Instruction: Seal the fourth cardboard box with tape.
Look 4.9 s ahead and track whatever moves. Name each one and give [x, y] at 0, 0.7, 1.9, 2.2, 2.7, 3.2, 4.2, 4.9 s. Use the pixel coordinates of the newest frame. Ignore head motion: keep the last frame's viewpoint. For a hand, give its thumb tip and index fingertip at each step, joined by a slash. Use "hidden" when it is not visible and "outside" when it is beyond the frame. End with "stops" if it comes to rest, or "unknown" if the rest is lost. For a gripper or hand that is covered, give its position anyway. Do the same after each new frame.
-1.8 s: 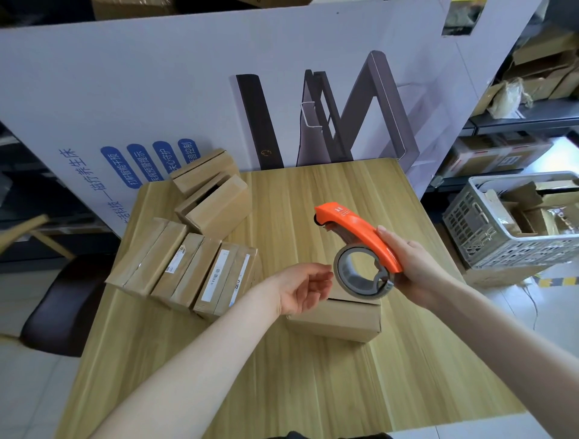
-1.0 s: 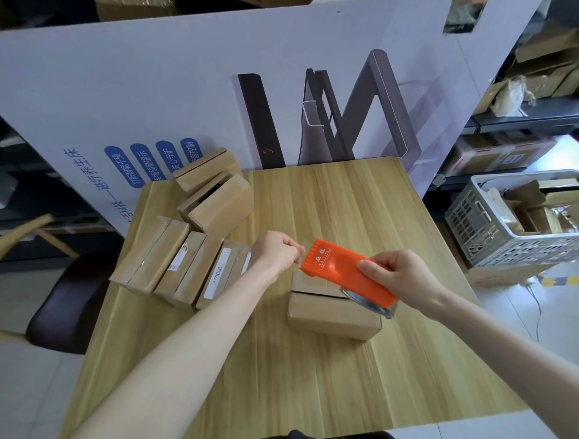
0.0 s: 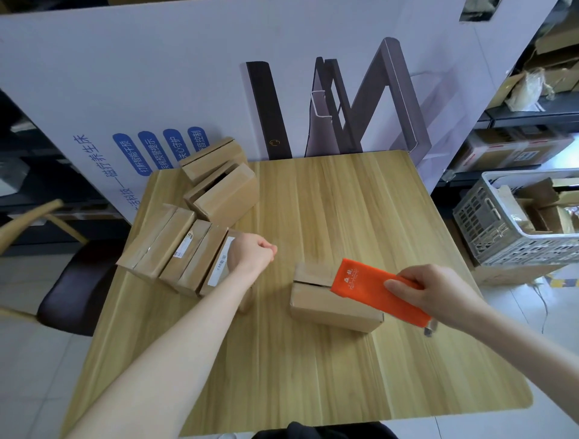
orange tape dispenser: [380, 293] [373, 284] [333, 282] [340, 283] [360, 295] [398, 310] [394, 310] [391, 307]
small brown cardboard box: [335, 300] [335, 300] [311, 284] [317, 287] [322, 279] [332, 278] [330, 282] [326, 283]
left hand: [270, 252]/[273, 258] [274, 271]/[277, 284] [281, 253]/[280, 243] [300, 248]/[288, 241] [296, 245]/[290, 256] stops
right hand: [385, 280]/[399, 299] [366, 269]/[385, 276] [334, 268]/[350, 279] [343, 268]/[357, 284] [365, 283]/[382, 300] [405, 300]/[424, 318] [389, 304]/[410, 315] [383, 297]/[402, 306]

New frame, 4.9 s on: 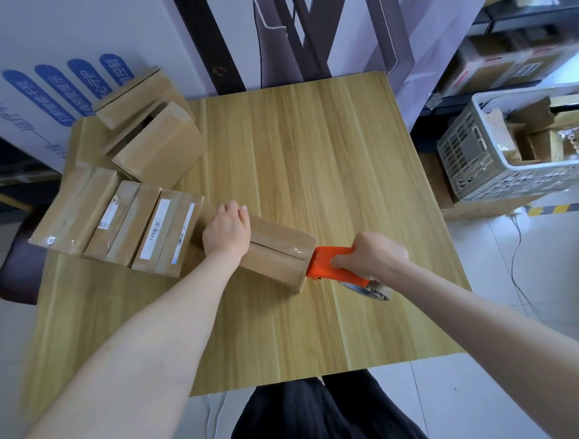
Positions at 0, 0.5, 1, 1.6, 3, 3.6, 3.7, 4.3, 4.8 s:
orange tape dispenser: [344, 269] [338, 271] [336, 263] [300, 307] [336, 241] [322, 233] [315, 231] [325, 201] [326, 198]
small brown cardboard box: [266, 251] [264, 251] [265, 250] [266, 249] [254, 287] stops
left hand: [238, 205]/[234, 217] [240, 206]/[234, 215] [240, 205]/[234, 215] [239, 206]/[234, 218] [277, 188]/[298, 211] [274, 203]/[293, 226] [277, 214]/[299, 226] [286, 218]/[296, 204] [287, 217]/[288, 200]
right hand: [336, 257]/[357, 266] [337, 254]/[341, 257] [333, 244]/[335, 246] [310, 302]/[313, 311] [344, 235]/[352, 250] [329, 214]/[335, 240] [322, 211]/[327, 237] [323, 182]/[309, 193] [318, 177]/[306, 186]

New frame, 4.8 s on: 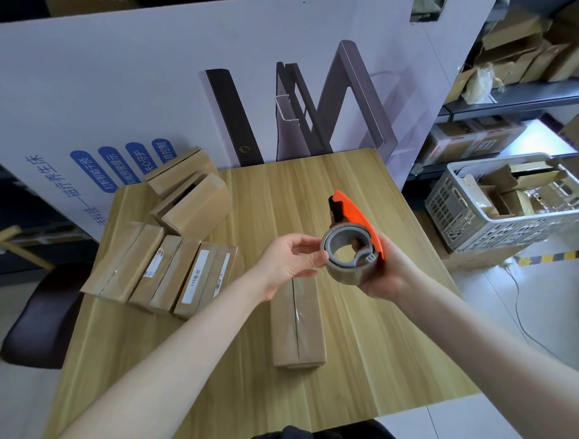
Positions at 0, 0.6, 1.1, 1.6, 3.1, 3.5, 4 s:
orange tape dispenser: [353, 241] [353, 241] [353, 240] [350, 241] [340, 266] [333, 265] [331, 273]
left hand: [330, 253]/[324, 243] [305, 245]/[310, 249] [329, 256]/[319, 247] [311, 251]/[314, 256] [278, 249]/[294, 243] [286, 255]/[285, 235] [291, 253]/[290, 251]
right hand: [347, 225]/[336, 233] [345, 225]/[338, 242] [340, 223]/[331, 242] [338, 222]/[332, 241] [336, 248]/[344, 267] [337, 259]/[347, 267] [337, 277]/[357, 279]

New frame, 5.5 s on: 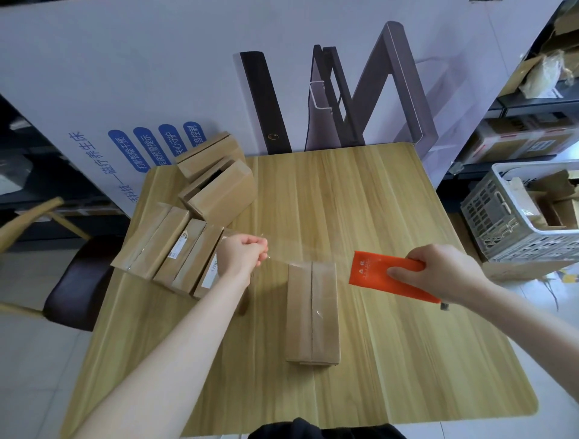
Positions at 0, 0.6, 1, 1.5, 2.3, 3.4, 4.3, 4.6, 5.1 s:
orange tape dispenser: [392, 277] [386, 255] [371, 261] [354, 265] [356, 255] [343, 258] [340, 260] stops
small brown cardboard box: [313, 312] [313, 312] [313, 312] [312, 312] [333, 301] [318, 286] stops
left hand: [262, 244]/[264, 245] [272, 251]/[274, 253] [279, 265]/[281, 265] [274, 260]/[281, 276] [286, 274]/[293, 282] [285, 268]/[281, 254] [283, 266]/[285, 260] [291, 320]/[274, 313] [275, 309]/[283, 289]
right hand: [390, 267]/[410, 279] [380, 246]/[401, 251] [368, 252]/[387, 256] [356, 253]/[372, 260] [359, 252]/[374, 261] [351, 248]/[359, 273] [344, 247]/[355, 270] stops

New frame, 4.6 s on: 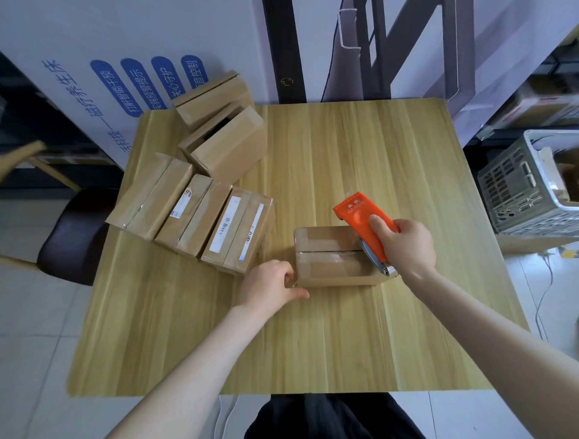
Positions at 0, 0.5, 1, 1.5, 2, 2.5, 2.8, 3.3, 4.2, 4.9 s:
orange tape dispenser: [367, 229] [362, 229] [365, 229] [406, 224] [386, 241] [381, 246] [379, 248] [378, 248] [377, 239] [402, 265]
small brown cardboard box: [338, 256] [338, 257] [340, 256] [341, 255] [304, 282] stops
left hand: [308, 290]/[289, 281] [291, 278]/[300, 257] [291, 266]/[302, 261] [342, 253]/[325, 222] [340, 188]/[341, 198] [332, 189]/[329, 209] [331, 225]/[329, 215] [326, 220]/[336, 216] [330, 214]/[331, 206] [307, 215]/[309, 211]
right hand: [376, 215]/[384, 242] [371, 218]/[383, 243] [374, 216]/[384, 242] [419, 212]/[415, 237] [395, 235]/[401, 249] [388, 241]/[396, 254] [386, 245]/[394, 255] [387, 246]/[397, 259] [387, 235]/[395, 249] [402, 251]/[418, 268]

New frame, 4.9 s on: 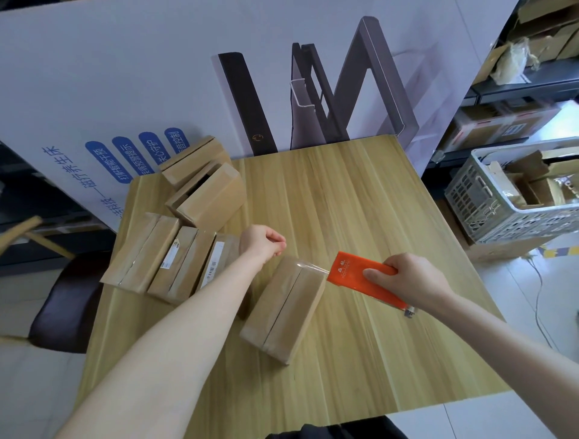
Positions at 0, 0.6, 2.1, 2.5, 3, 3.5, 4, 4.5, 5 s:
orange tape dispenser: [368, 281] [358, 279] [369, 288] [339, 272] [352, 247] [365, 264] stops
small brown cardboard box: [284, 310] [284, 310] [295, 302] [294, 298] [333, 295] [345, 289] stops
left hand: [283, 249]/[283, 245] [280, 254]/[283, 251] [281, 251]/[282, 269] [283, 250]/[285, 267] [280, 272]/[291, 277] [318, 251]/[324, 238] [324, 247]/[329, 250] [297, 271]/[297, 266] [299, 271]/[294, 264]
right hand: [365, 268]/[383, 281] [355, 266]/[375, 279] [373, 282]/[386, 294] [347, 257]/[356, 270] [356, 239]/[373, 253] [375, 252]/[382, 279] [374, 253]/[378, 276] stops

